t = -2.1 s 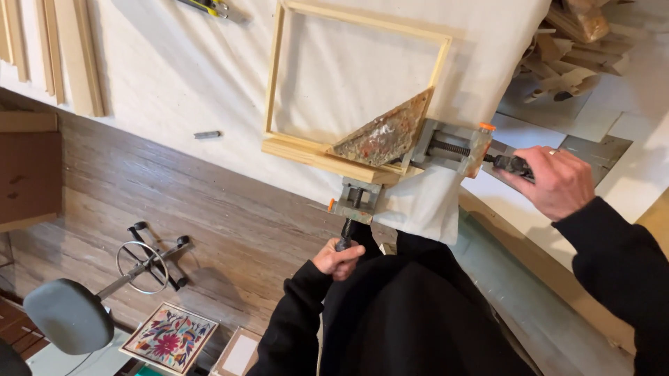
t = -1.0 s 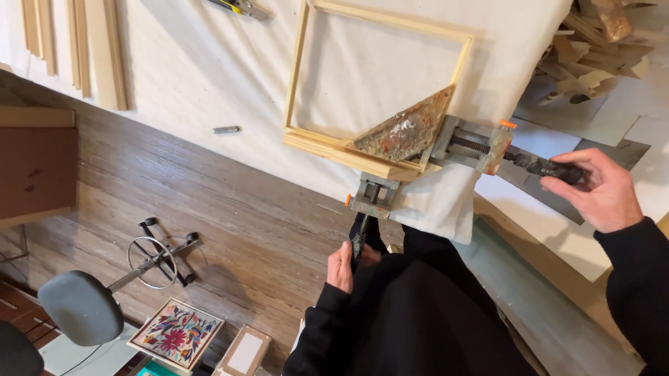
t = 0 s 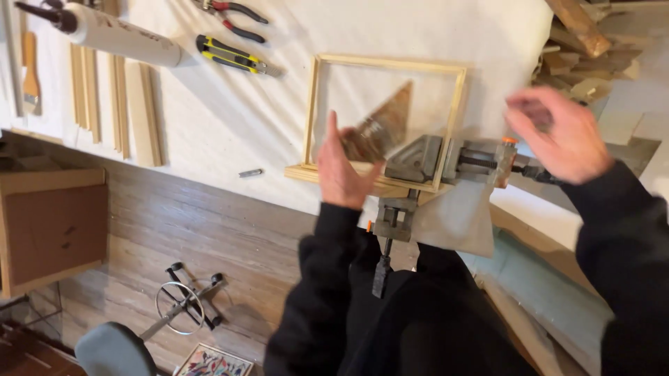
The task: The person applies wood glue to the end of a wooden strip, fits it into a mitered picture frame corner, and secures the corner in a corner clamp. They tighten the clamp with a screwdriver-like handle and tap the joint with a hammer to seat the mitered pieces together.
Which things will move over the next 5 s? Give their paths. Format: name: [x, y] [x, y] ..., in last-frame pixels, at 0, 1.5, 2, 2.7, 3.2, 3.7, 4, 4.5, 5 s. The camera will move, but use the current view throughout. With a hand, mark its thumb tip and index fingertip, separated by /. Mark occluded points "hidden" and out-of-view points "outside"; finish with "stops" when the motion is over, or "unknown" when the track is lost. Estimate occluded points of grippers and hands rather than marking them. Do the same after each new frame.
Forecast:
rectangular light wooden frame: [384, 123] [409, 96] [373, 99] [360, 97] stops
paint-stained triangular metal plate: [380, 132] [360, 116] [360, 116] [358, 113] [396, 135] [397, 133] [396, 135] [396, 145] [394, 147]
mitered wooden strip: [355, 186] [355, 186] [355, 186] [355, 186] [355, 186] [355, 186] [355, 186] [335, 167] [334, 168]
left hand: [383, 161]/[330, 115] outside [440, 55]/[447, 43] [321, 135]/[323, 116] [351, 152]/[364, 135] [359, 154]/[366, 136] [354, 156]/[362, 134] [323, 166]/[341, 150] [320, 178]/[339, 154]
right hand: [508, 119]/[512, 100] [312, 215]/[317, 186] [276, 186]/[281, 154] [444, 102]/[458, 87] [440, 109]/[452, 81] [445, 99]/[452, 72] [442, 100]/[453, 71] [419, 160]/[392, 101] [420, 160]/[388, 99]

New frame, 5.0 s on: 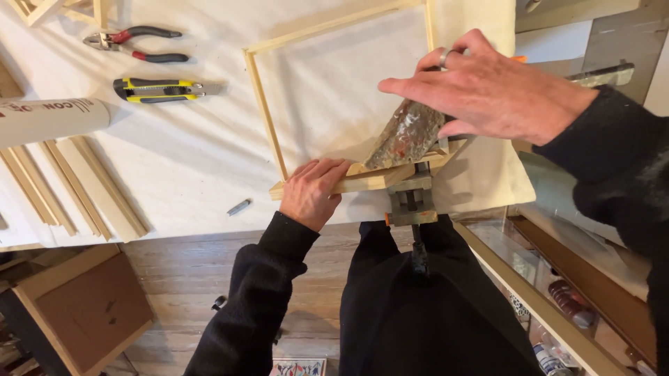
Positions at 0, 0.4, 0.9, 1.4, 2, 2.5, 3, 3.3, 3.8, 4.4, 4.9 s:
mitered wooden strip: [350, 183] [349, 189] [373, 183] [377, 181] [371, 182] [371, 178] [372, 177] [380, 177] [384, 175] [390, 172] [389, 171]
black clamp screw handle: [420, 259] [420, 259] [420, 259] [413, 260] [405, 268] [403, 266] [403, 262] [419, 271] hidden hidden hidden
left hand: [337, 193]/[348, 163] [337, 199]/[337, 177] [382, 203]/[405, 182] [391, 194]/[400, 178] [385, 192]/[390, 184] [383, 191]/[389, 183] [386, 189]/[391, 181] [435, 193]/[446, 170] [439, 177]/[451, 135] [443, 167]/[461, 133] [440, 166]/[456, 133]
right hand: [445, 141]/[387, 86] [441, 147]/[385, 81] [437, 150]/[384, 81] [409, 274]/[433, 253] [411, 271]/[409, 261] [410, 260]/[392, 264] [410, 266]/[394, 262] [529, 129]/[519, 112] outside outside [545, 61]/[544, 7]

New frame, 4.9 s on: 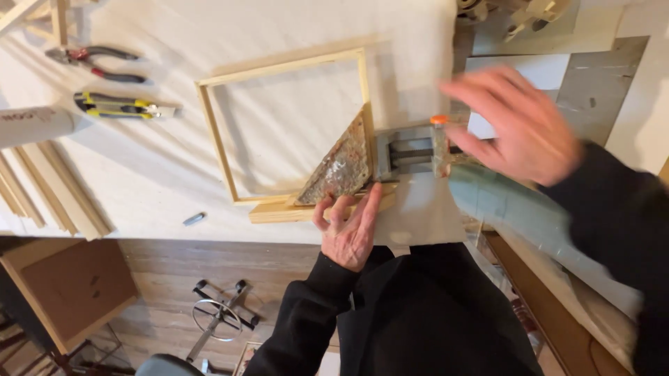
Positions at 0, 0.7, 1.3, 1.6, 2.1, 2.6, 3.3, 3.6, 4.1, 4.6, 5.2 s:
paint-stained triangular metal plate: [343, 166] [341, 167] [338, 172] [344, 165] [346, 166] [341, 179] [326, 152] [328, 152] [312, 160] [323, 146] [323, 141]
mitered wooden strip: [318, 212] [313, 212] [312, 217] [314, 212] [314, 213] [306, 227] [319, 230] [310, 218] [310, 218] [309, 192] [310, 190]
black clamp screw handle: hidden hidden hidden hidden hidden hidden [337, 289] [339, 286] [338, 278] [348, 278] [355, 281]
paint-stained black clamp screw handle: hidden [492, 152] [491, 155] [502, 155] [490, 163] [472, 187] stops
left hand: [366, 210]/[375, 185] [366, 217]/[374, 188] [363, 215]/[372, 189] [367, 219]/[376, 189] [372, 221]/[379, 190] [365, 225]/[374, 198] [345, 220]/[341, 171] [333, 232]/[334, 179] [263, 210]/[257, 181] [270, 208]/[282, 177] [254, 184]/[279, 170]
right hand: [448, 133]/[446, 87] [503, 166]/[500, 141] [503, 140]/[504, 156] [506, 135]/[506, 152] [480, 161]/[500, 147] [469, 191]/[489, 167] [333, 299]/[346, 281] [328, 290]/[346, 273] [347, 268]/[328, 271] [339, 267]/[356, 267] [344, 279]/[356, 272]

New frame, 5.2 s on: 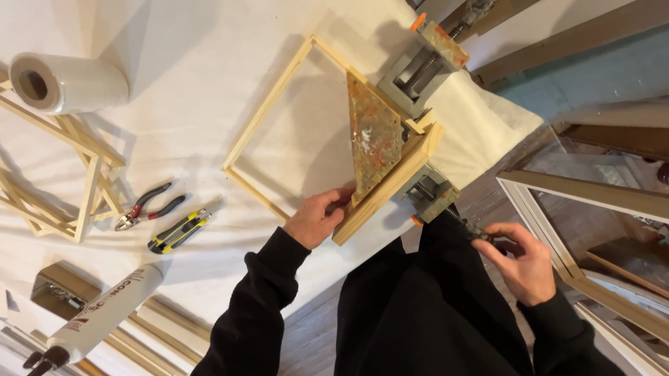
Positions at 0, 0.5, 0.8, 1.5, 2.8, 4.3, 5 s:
paint-stained triangular metal plate: [372, 137] [372, 139] [376, 134] [377, 135] [391, 130] [375, 136] [374, 139]
left hand: [341, 210]/[353, 187] [346, 210]/[356, 188] [348, 209]/[361, 182] [351, 204]/[361, 181] [358, 200]/[369, 177] [351, 203]/[359, 187] [347, 207]/[354, 189]
right hand: [479, 245]/[486, 233] [407, 203]/[444, 135] [410, 198]/[432, 140] [427, 170]/[450, 128] [449, 123]/[458, 110] [483, 240]/[490, 216] [484, 237]/[486, 219]

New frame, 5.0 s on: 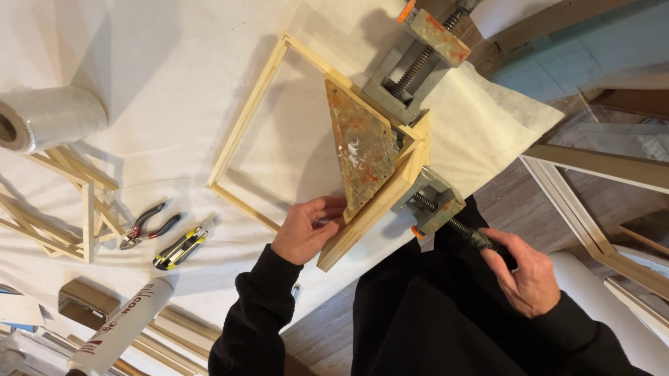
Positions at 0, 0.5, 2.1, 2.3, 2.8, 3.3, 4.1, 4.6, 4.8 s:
paint-stained triangular metal plate: [361, 146] [359, 149] [383, 143] stops
black clamp screw handle: [493, 249] [486, 254] [463, 268] stops
small metal strip of brad nails: [296, 291] [296, 291] [296, 291] [299, 302] outside outside outside outside outside
left hand: [335, 222]/[343, 201] [333, 227]/[343, 202] [323, 279]/[299, 283] [310, 292]/[299, 291] outside outside outside outside outside
right hand: [484, 252]/[486, 230] [496, 237]/[465, 251] [588, 34]/[580, 15] [485, 221]/[464, 206] outside outside outside outside outside

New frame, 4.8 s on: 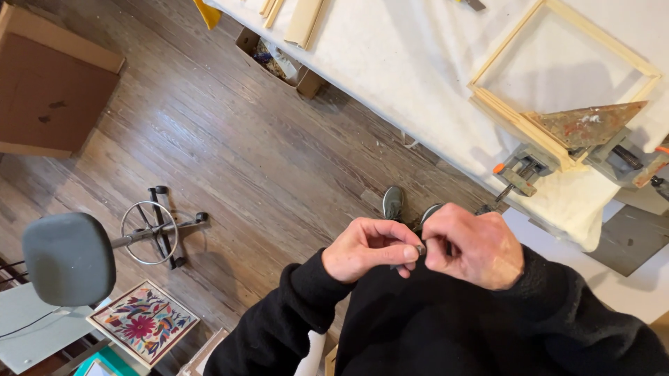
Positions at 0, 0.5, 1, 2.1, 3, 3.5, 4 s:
small metal strip of brad nails: [418, 250] [400, 236] [410, 235] [451, 215] [434, 81] stops
tiny thin brad nail: hidden hidden hidden [475, 229] [610, 229] outside hidden
left hand: [406, 250]/[416, 246] [393, 241]/[398, 232] [402, 239]/[408, 232] [444, 209]/[453, 208] [620, 219]/[630, 206] [668, 225]/outside [619, 191]/[630, 186]
right hand: [431, 243]/[434, 233] [431, 241]/[440, 232] [430, 247]/[419, 214] [485, 230]/[487, 227] [621, 242]/[625, 230] outside outside

